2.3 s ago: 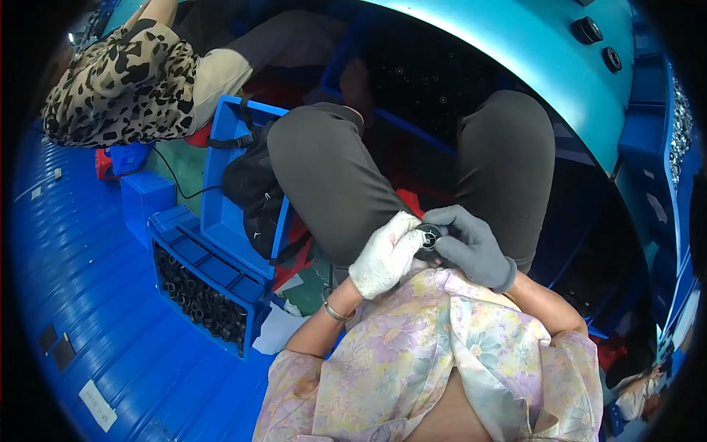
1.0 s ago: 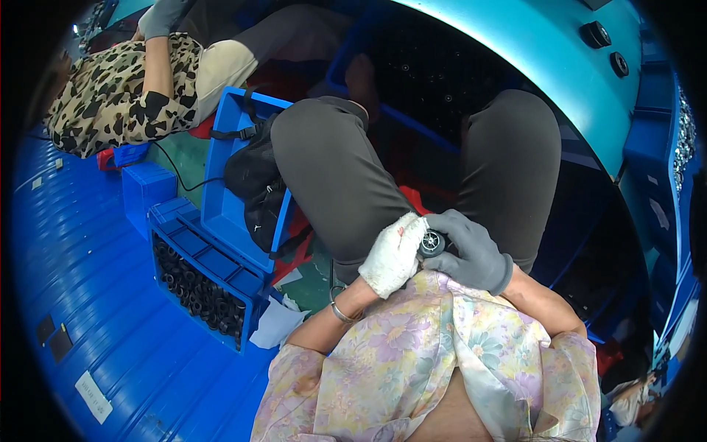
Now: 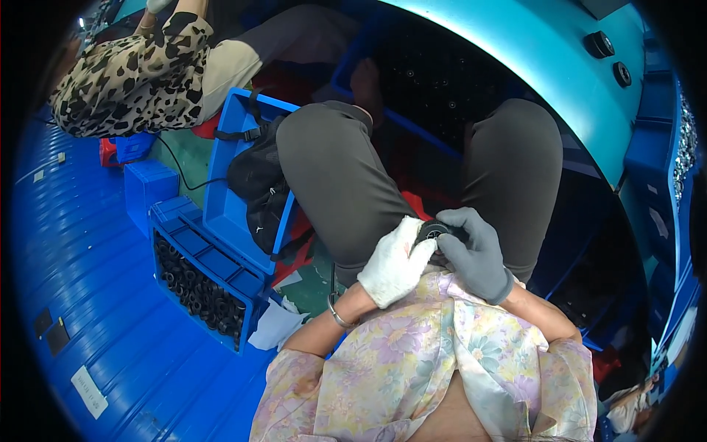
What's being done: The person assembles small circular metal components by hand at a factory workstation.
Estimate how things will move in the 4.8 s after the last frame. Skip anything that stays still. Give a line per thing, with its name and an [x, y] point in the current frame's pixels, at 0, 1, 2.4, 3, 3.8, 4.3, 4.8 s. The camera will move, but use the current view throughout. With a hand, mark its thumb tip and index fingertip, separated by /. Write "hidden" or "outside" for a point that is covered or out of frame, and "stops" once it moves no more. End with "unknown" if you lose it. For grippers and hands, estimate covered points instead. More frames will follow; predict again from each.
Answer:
black toy wheel with chrome hub: [433, 234] [434, 236] [432, 99] hidden hidden hidden hidden
black rubber tire: hidden hidden [403, 261] [489, 93] outside outside outside
chrome wheel hub: hidden hidden outside outside outside [447, 10] outside
left hand: [432, 243]/[427, 232] [422, 226]/[432, 233] [376, 198]/[407, 196] [469, 97]/[472, 82] outside outside outside
right hand: [442, 240]/[439, 221] [436, 251]/[439, 227] [444, 154]/[449, 85] [492, 113]/[492, 80] outside outside outside

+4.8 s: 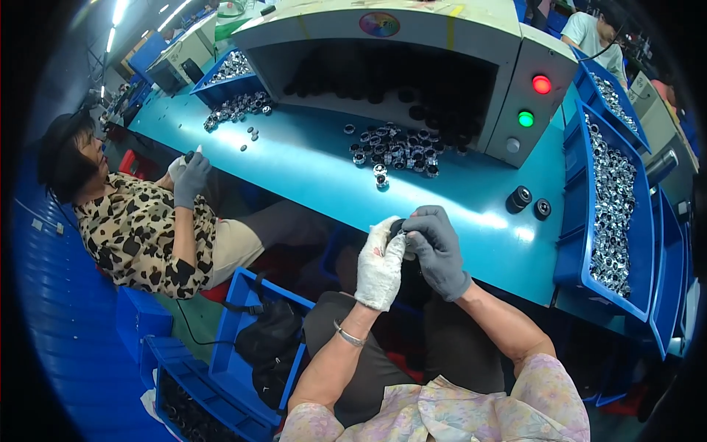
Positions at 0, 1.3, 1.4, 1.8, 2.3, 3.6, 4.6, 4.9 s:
black rubber tire: [398, 228] [422, 223] [416, 231] [404, 238] [408, 234] [403, 249] [394, 254] [396, 253]
chrome wheel hub: [404, 233] hidden hidden [410, 231] hidden [404, 243] [396, 253] [395, 254]
left hand: [404, 236]/[401, 222] [419, 229]/[417, 214] [414, 239]/[412, 225] [396, 247]/[398, 232] [405, 240]/[402, 228] [398, 257]/[395, 244] [392, 256]/[388, 241] [392, 255]/[386, 239]
right hand: [406, 238]/[408, 229] [430, 230]/[426, 220] [425, 239]/[423, 227] [412, 239]/[408, 233] [413, 238]/[409, 228] [406, 255]/[408, 247] [402, 262]/[394, 248] [402, 260]/[397, 253]

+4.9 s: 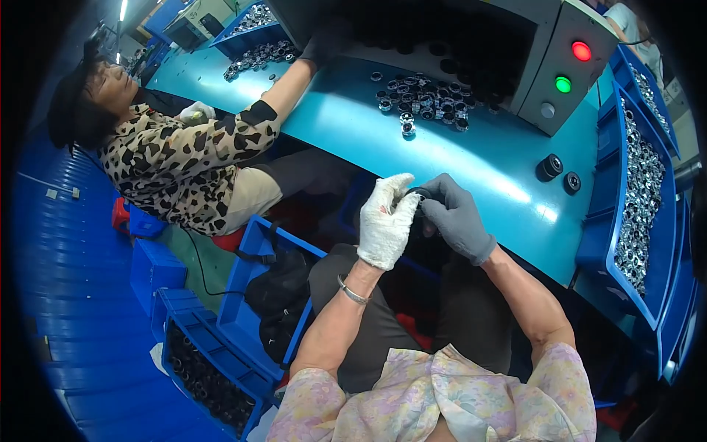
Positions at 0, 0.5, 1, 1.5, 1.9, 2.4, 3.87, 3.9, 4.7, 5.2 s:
black rubber tire: [419, 196] [411, 208] [418, 203] [416, 212] [416, 231] hidden hidden hidden hidden hidden
chrome wheel hub: [416, 205] [412, 208] [420, 201] [417, 212] [415, 232] hidden hidden hidden hidden hidden
left hand: [415, 197]/[409, 179] [399, 193]/[408, 183] [404, 210]/[414, 192] [405, 205]/[410, 215] [409, 222]/[410, 233] [455, 261]/[436, 258] [413, 210]/[413, 205] [413, 210]/[414, 206] [420, 216]/[418, 212] [419, 225]/[415, 222]
right hand: [425, 203]/[420, 196] [419, 219]/[409, 195] [421, 218]/[417, 205] [428, 195]/[422, 212] [439, 197]/[432, 212] [483, 189]/[475, 195] [447, 57]/[451, 46] [444, 57]/[449, 46] [428, 46]/[438, 44] [413, 52]/[416, 32]

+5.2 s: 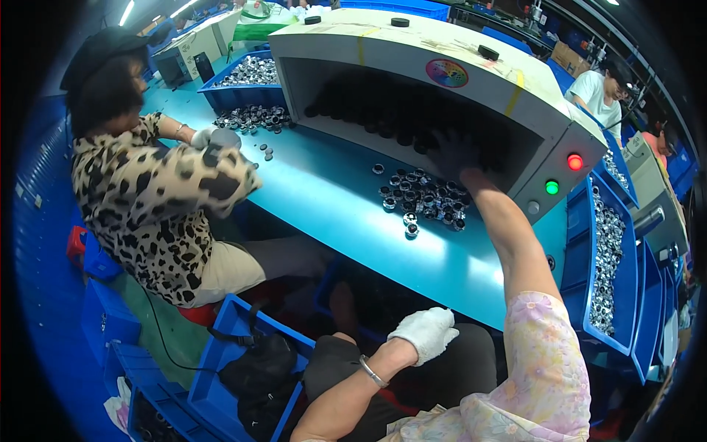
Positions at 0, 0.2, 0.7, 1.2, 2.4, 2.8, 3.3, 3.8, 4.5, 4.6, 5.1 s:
left hand: [452, 333]/[445, 329] [451, 332]/[444, 328] [447, 339]/[435, 333] [450, 329]/[442, 324] [458, 280]/[454, 268] [435, 263]/[431, 256] [382, 202]/[381, 195] [380, 196]/[379, 187] unknown
right hand: [432, 153]/[437, 131] [453, 152]/[452, 138] [467, 180]/[468, 177] [490, 214]/[479, 202] [465, 284]/[458, 276] [461, 242]/[457, 236] [429, 94]/[427, 89] [422, 94]/[421, 89] [425, 92]/[425, 88] stops

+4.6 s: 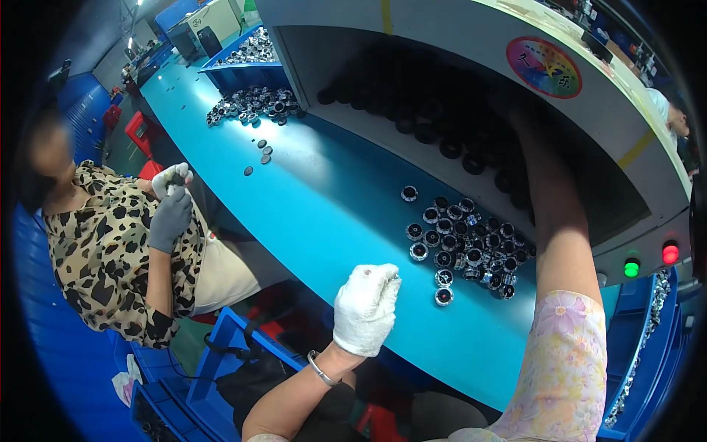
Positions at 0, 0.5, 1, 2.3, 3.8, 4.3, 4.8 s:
left hand: [396, 283]/[395, 272] [394, 287]/[393, 277] [391, 290]/[390, 280] [394, 303]/[393, 294] [391, 312]/[390, 305] unknown
right hand: [489, 91]/[489, 83] [490, 96]/[490, 87] [493, 102]/[494, 92] [469, 153]/[481, 153] [535, 185]/[543, 161] [537, 193]/[537, 175] [536, 354]/[518, 351]

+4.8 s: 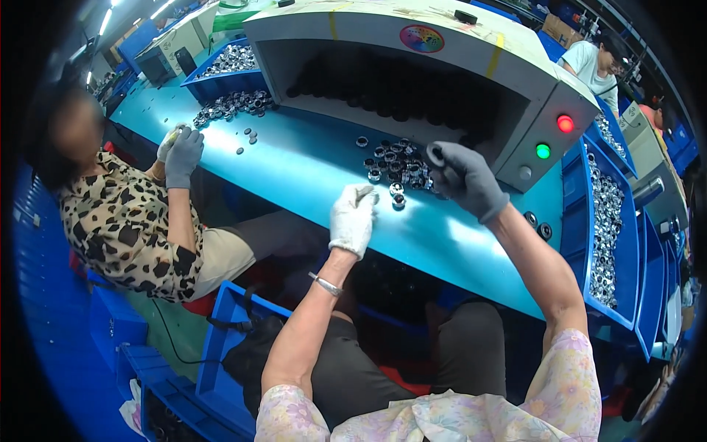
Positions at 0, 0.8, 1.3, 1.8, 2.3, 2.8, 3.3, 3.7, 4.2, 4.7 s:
chrome wheel hub: hidden [436, 304] [458, 286] [472, 271] [460, 274] [454, 268] [455, 286] [445, 296] [438, 301] [443, 297]
black rubber tire: [437, 155] [448, 302] [472, 282] [468, 272] [454, 272] [452, 269] [453, 283] [443, 289] [432, 295] [437, 296]
left hand: [374, 196]/[372, 190] [430, 302]/[431, 291] [454, 283]/[455, 275] [459, 272]/[463, 261] [450, 275]/[447, 258] [448, 271]/[447, 257] [445, 289]/[446, 275] [445, 297]/[446, 284] [433, 297]/[431, 282] [437, 298]/[436, 284]
right hand: [443, 152]/[433, 156] [450, 301]/[441, 288] [502, 266]/[485, 262] [480, 273]/[473, 262] [471, 274]/[461, 267] [459, 281]/[455, 264] [455, 299]/[457, 282] [451, 304]/[454, 292] [451, 303]/[449, 303] [452, 297]/[453, 294]

